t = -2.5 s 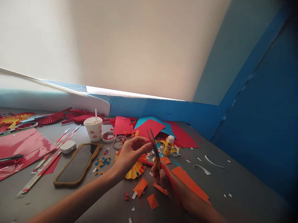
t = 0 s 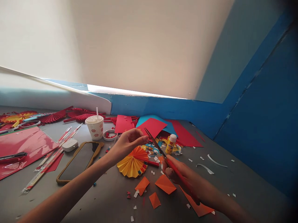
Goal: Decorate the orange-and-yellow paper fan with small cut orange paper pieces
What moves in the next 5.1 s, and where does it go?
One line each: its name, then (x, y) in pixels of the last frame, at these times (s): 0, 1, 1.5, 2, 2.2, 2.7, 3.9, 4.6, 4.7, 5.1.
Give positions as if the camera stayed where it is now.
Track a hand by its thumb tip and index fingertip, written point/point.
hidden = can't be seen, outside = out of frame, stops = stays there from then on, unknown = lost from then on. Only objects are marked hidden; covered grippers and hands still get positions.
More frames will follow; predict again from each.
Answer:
scissors with red and yellow handles: (164, 157) (171, 150) (183, 156) (182, 157) (184, 154) (163, 161) stops
small red paper cutout: (148, 138) (148, 144) (156, 153) (158, 156) (158, 153) (145, 134) (151, 143) (149, 140) stops
left hand: (148, 137)/(147, 139) (149, 138)/(147, 143) (158, 151)/(157, 156) (160, 157)/(159, 162) (159, 152)/(158, 158) (145, 135)/(147, 138) (152, 142)/(153, 147) (149, 140)/(151, 146) stops
right hand: (163, 164)/(167, 174) (164, 152)/(167, 160) (163, 155)/(168, 163) (163, 154)/(172, 162) (164, 153)/(168, 159) (166, 190)/(157, 172) (162, 166)/(161, 173) (163, 163)/(166, 175) (163, 164)/(165, 174) (162, 164)/(162, 174)

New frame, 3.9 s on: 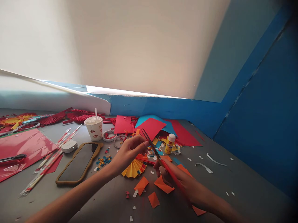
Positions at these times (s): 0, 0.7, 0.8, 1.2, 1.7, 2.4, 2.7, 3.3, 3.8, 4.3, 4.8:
scissors with red and yellow handles: (160, 160) (160, 159) (160, 159) (161, 159) (162, 159) (162, 159) (162, 159) (161, 160) (161, 160) (176, 161) (178, 168)
small red paper cutout: (149, 142) (147, 140) (147, 140) (146, 139) (145, 138) (144, 137) (145, 136) (144, 138) (143, 140) (146, 144) (149, 164)
left hand: (150, 142)/(151, 147) (147, 140)/(149, 146) (147, 139)/(148, 146) (146, 139)/(147, 145) (145, 138)/(146, 144) (144, 137)/(145, 143) (144, 136)/(145, 141) (145, 138)/(146, 143) (143, 139)/(144, 144) (146, 144)/(146, 147) (148, 164)/(149, 169)
right hand: (160, 165)/(159, 172) (161, 163)/(164, 175) (161, 163)/(163, 174) (160, 163)/(160, 174) (160, 164)/(162, 172) (160, 164)/(163, 173) (159, 164)/(163, 173) (157, 164)/(162, 173) (158, 165)/(164, 175) (178, 166)/(188, 169) (157, 168)/(148, 167)

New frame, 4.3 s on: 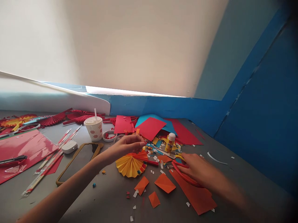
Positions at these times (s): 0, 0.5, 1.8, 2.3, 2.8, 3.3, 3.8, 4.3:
scissors with red and yellow handles: (176, 160) (178, 167) stops
small red paper cutout: (145, 144) (149, 164) (139, 177) (141, 182) (139, 182) (140, 182) (140, 182) (142, 185)
left hand: (145, 144)/(146, 147) (148, 164)/(148, 169) (138, 175)/(139, 186) (140, 178)/(139, 191) (140, 178)/(137, 191) (140, 179)/(138, 192) (140, 179)/(137, 192) (142, 182)/(141, 195)
right hand: (178, 165)/(189, 168) (157, 168)/(147, 167) unknown

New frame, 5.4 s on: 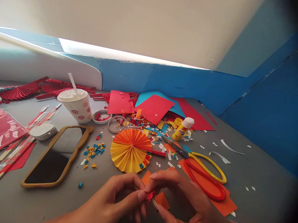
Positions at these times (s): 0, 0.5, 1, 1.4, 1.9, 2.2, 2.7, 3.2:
small red paper cutout: (149, 196) (147, 192) (147, 189) (148, 194) (149, 202) (151, 206) (149, 199) (146, 192)
left hand: (150, 190)/(148, 203) (150, 186)/(148, 198) (150, 185)/(146, 192) (152, 198)/(148, 208) (151, 196)/(152, 210) (151, 200)/(154, 209) (151, 193)/(145, 205) (148, 186)/(143, 199)

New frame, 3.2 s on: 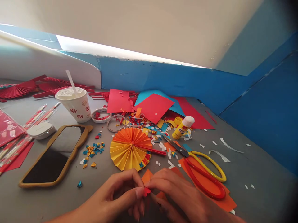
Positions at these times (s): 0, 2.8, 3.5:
left hand: (148, 185)/(144, 198) (148, 183)/(151, 190) (151, 196)/(157, 209)

